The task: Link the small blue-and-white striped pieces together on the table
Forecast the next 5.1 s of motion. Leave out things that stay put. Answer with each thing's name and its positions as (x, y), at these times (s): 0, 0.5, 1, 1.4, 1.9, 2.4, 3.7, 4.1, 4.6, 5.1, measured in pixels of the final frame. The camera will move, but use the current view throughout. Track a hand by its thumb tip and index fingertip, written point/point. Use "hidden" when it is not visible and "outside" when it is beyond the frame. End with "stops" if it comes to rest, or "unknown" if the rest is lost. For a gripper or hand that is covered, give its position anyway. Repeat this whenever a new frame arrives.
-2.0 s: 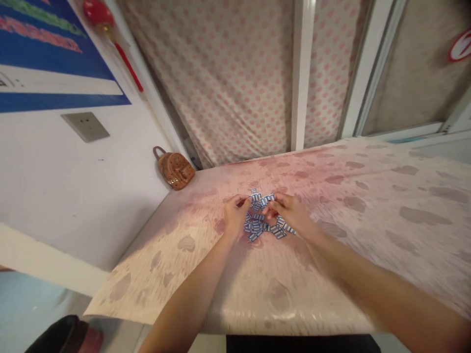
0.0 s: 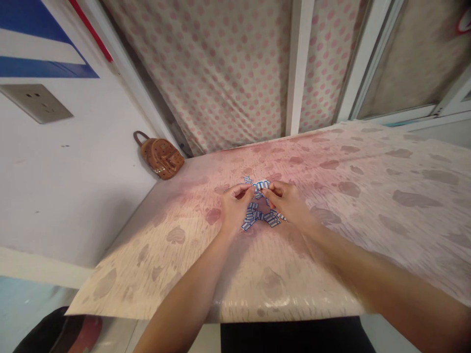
linked blue-and-white striped pieces: (261, 185) (261, 189) (259, 189) (245, 184) (244, 184) (236, 182) (243, 185) (248, 187) (249, 189) (258, 193)
left hand: (255, 188)/(256, 188) (256, 189)/(255, 189) (255, 189)/(255, 191) (238, 185)/(239, 185) (238, 185)/(240, 185) (230, 182)/(231, 183) (237, 186)/(239, 186) (241, 188)/(244, 189) (243, 189)/(246, 190) (253, 192)/(254, 193)
right hand: (263, 190)/(268, 199) (264, 192)/(254, 184) (266, 189)/(265, 194) (282, 192)/(279, 193) (278, 194)/(280, 197) (279, 199)/(277, 201) (265, 207)/(264, 209) (268, 201)/(269, 204) (272, 194)/(271, 198) (269, 192)/(271, 196)

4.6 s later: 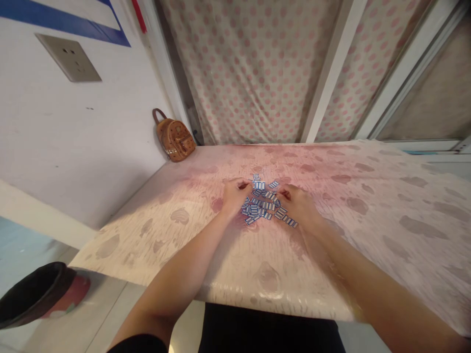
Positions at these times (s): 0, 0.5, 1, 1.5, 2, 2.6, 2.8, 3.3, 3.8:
linked blue-and-white striped pieces: (258, 185) (266, 192) (269, 193) (270, 194) (271, 192) stops
left hand: (253, 185)/(255, 186) (262, 190)/(263, 190) (265, 192)/(267, 192) (267, 192)/(267, 193) (265, 189)/(265, 191) stops
right hand: (280, 195)/(278, 198) (278, 192)/(280, 196) (278, 192)/(281, 197) (278, 191)/(281, 197) (271, 198)/(268, 184) (271, 195)/(268, 184) (271, 195)/(265, 186) (277, 190)/(275, 195) (275, 191)/(275, 197)

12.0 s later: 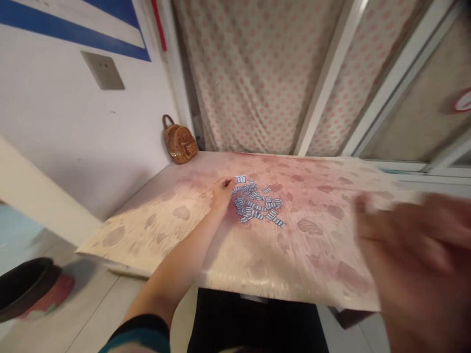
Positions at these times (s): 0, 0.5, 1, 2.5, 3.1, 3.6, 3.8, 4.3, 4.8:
linked blue-and-white striped pieces: (241, 179) (247, 181) (248, 182) (263, 195) (263, 193) (264, 192) (260, 189) (254, 186) (255, 187)
left hand: (237, 180)/(237, 181) (243, 181)/(243, 182) (244, 182)/(244, 182) (262, 193)/(261, 194) (258, 190)/(258, 191) (258, 190)/(259, 191) (254, 187)/(254, 188) (250, 185)/(250, 186) (250, 186)/(249, 186)

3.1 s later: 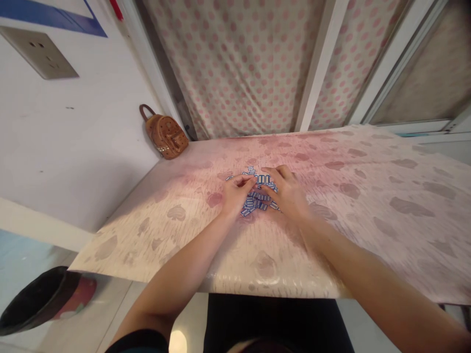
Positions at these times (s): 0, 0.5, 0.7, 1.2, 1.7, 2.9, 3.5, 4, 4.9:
linked blue-and-white striped pieces: (263, 179) (263, 179) (259, 176) (252, 174) (253, 175) (262, 177) (264, 178) (249, 172) (249, 173)
left hand: (257, 178)/(257, 179) (257, 177)/(258, 178) (252, 175)/(252, 176) (247, 172)/(247, 174) (247, 174)/(247, 174) (255, 177)/(255, 177) (257, 178)/(259, 178) (243, 171)/(243, 171) (244, 171)/(244, 172)
right hand: (265, 183)/(261, 171) (264, 182)/(261, 176) (273, 178)/(268, 172) (267, 186)/(274, 183) (277, 178)/(274, 179) (267, 181)/(271, 184) (266, 181)/(269, 185) (268, 194)/(273, 192) (267, 195)/(273, 192)

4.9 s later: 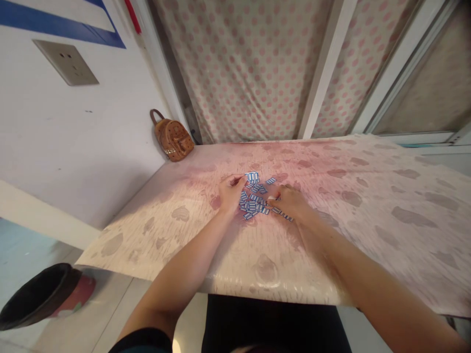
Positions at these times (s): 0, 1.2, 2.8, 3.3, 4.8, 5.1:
linked blue-and-white striped pieces: (252, 177) (253, 177) (263, 179) (264, 180) (264, 182) (266, 185)
left hand: (247, 176)/(247, 177) (247, 177)/(247, 177) (255, 180)/(256, 181) (257, 180)/(258, 181) (257, 182)/(259, 182) (262, 185)/(263, 185)
right hand: (270, 200)/(276, 197) (289, 186)/(287, 186) (269, 180)/(273, 188) (268, 183)/(273, 189) (271, 174)/(272, 183) (267, 178)/(272, 188)

